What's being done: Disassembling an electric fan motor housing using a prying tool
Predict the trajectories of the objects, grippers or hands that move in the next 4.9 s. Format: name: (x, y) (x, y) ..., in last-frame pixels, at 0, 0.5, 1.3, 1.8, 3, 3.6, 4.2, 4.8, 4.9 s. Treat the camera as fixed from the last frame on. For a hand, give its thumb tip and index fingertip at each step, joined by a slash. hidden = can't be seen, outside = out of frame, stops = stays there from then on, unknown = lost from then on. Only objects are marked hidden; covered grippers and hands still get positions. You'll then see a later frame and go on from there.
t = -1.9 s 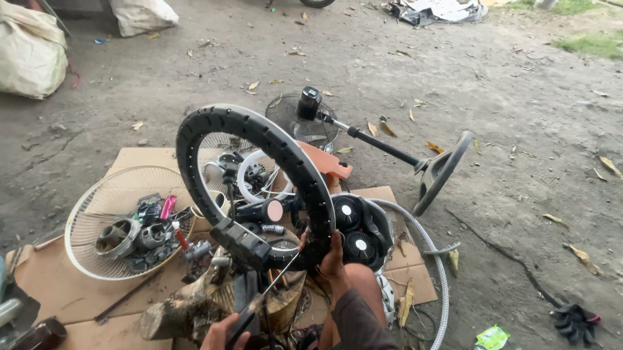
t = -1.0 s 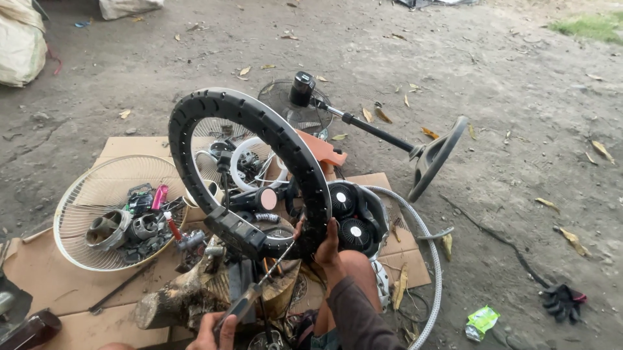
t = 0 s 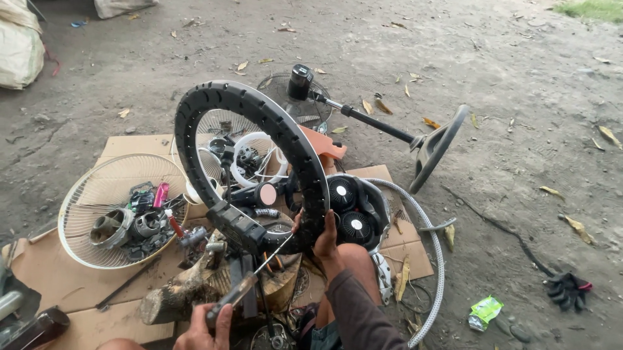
left hand: (224, 308)/(217, 311) (232, 312)/(217, 300) (219, 317)/(217, 298) (231, 310)/(218, 292) (221, 311)/(207, 298) (229, 321)/(208, 297) (212, 301)/(210, 291) (215, 304)/(209, 303) (217, 312)/(208, 292)

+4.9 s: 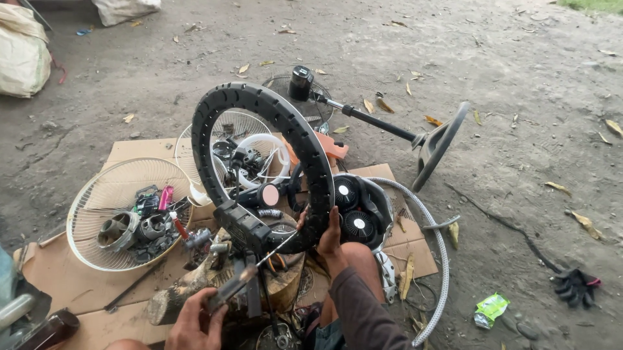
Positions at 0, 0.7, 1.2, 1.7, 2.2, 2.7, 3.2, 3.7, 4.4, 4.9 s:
screwdriver: (249, 273) (252, 269) (252, 273) (251, 274) (249, 275) (252, 273) (251, 276) (252, 278) (254, 280) (257, 284)
left hand: (221, 310)/(212, 291) (222, 301)/(212, 282) (230, 308)/(208, 283) (217, 302)/(214, 291) (227, 302)/(209, 284) (226, 295)/(216, 300) (223, 292)/(217, 306) (224, 294)/(218, 313) (245, 306)/(225, 293) (251, 302)/(234, 301)

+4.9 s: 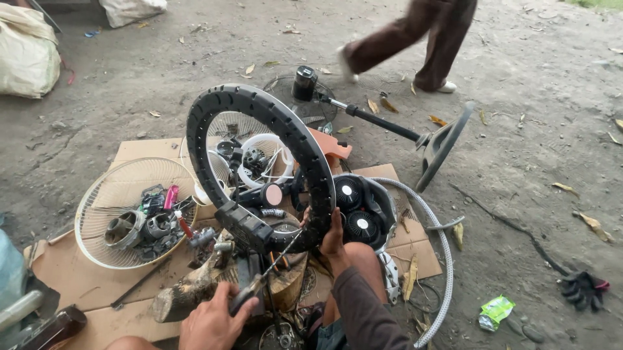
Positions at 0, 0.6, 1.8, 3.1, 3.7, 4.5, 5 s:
screwdriver: (258, 282) (256, 284) (258, 280) (266, 276) (265, 279) (262, 279) (257, 264)
left hand: (252, 300)/(235, 299) (241, 286)/(242, 296) (246, 302)/(244, 281) (260, 279)/(247, 275) (251, 282)/(254, 291) (249, 284)/(251, 290) (260, 284)/(252, 288)

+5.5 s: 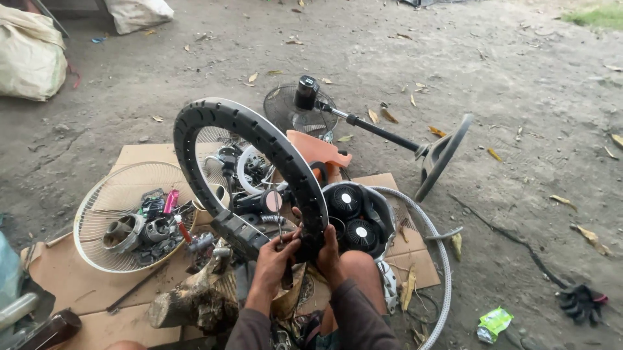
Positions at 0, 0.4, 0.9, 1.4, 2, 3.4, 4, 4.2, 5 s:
black plastic ring housing: (279, 149) (281, 149) (280, 149) (312, 145) (303, 145) (330, 138) (319, 142) (307, 149) (304, 148)
screwdriver: (281, 239) (274, 245) (266, 232) (261, 259) (255, 288) (314, 281) (282, 276) (262, 283) (238, 303)
left hand: (298, 243)/(299, 234) (283, 243)/(283, 261) (277, 228)/(275, 219) (316, 232)/(313, 219) (269, 295)/(263, 290) (304, 309)/(305, 274) (262, 297)/(284, 277) (236, 301)/(259, 287) (231, 320)/(233, 291)
right hand: (327, 223)/(299, 214) (331, 225)/(304, 222) (328, 224)/(304, 223) (341, 210)/(321, 209) (342, 219)/(317, 208) (363, 209)/(335, 207) (351, 211)/(316, 211) (342, 211)/(305, 217) (337, 210)/(306, 209)

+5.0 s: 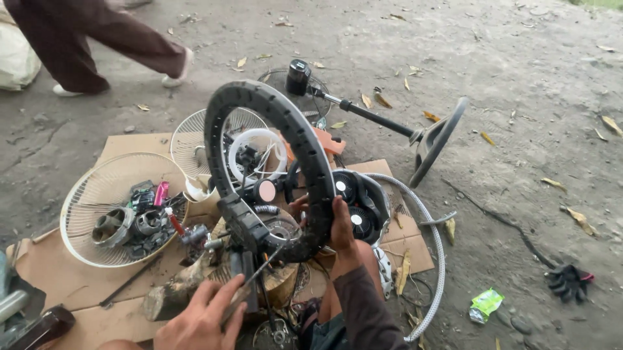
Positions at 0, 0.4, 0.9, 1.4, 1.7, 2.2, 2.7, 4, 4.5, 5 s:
black plastic ring housing: (304, 134) (306, 132) (295, 137) (282, 144) (277, 148) (269, 147) (267, 151) (323, 103) (316, 98) (300, 120)
screwdriver: (243, 289) (262, 285) (253, 285) (246, 287) (243, 293) (233, 281) (237, 268) hidden hidden (262, 313)
left hand: (237, 306)/(238, 277) (256, 302)/(255, 275) (245, 307)/(247, 275) (237, 309)/(239, 274) (235, 318)/(234, 287) (223, 305)/(225, 273) (214, 305)/(231, 271) unknown
right hand: (339, 196)/(307, 195) (348, 201)/(308, 202) (339, 203)/(303, 206) (328, 209)/(296, 210) (324, 215)/(295, 213) (324, 215)/(294, 214) (321, 216)/(299, 199) (364, 194)/(326, 189) (357, 197)/(317, 191) (347, 201)/(308, 197)

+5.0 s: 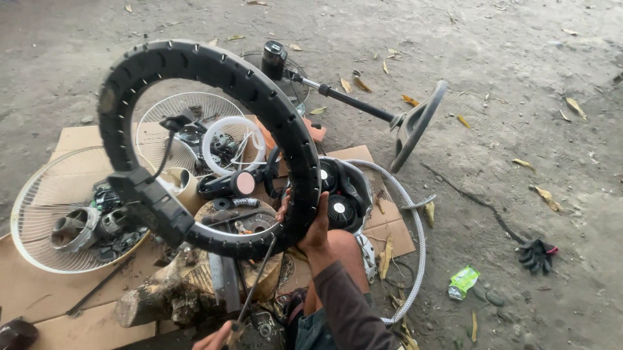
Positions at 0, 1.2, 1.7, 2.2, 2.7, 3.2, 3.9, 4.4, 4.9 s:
black plastic ring housing: (275, 107) (238, 147) (231, 148) (228, 151) (227, 146) (228, 149) (229, 143) (225, 144) (239, 151)
screwdriver: (244, 309) (241, 269) (237, 268) (239, 270) (232, 276) (220, 276) (218, 269) (230, 269) (222, 282)
left hand: (240, 348)/(234, 322) (229, 304)/(230, 275) (226, 304)/(238, 275) (230, 303)/(241, 279) (222, 313)/(213, 284) (208, 313)/(202, 298) (204, 307)/(213, 290) (215, 307)/(203, 282) (208, 320)/(197, 296)
right hand: (329, 193)/(287, 191) (298, 203)/(277, 211) (292, 209)/(275, 197) (250, 209)/(260, 187) (257, 201)/(263, 187) (250, 202)/(257, 185) (252, 194)/(259, 184) (253, 197)/(260, 183) (268, 223)/(269, 189)

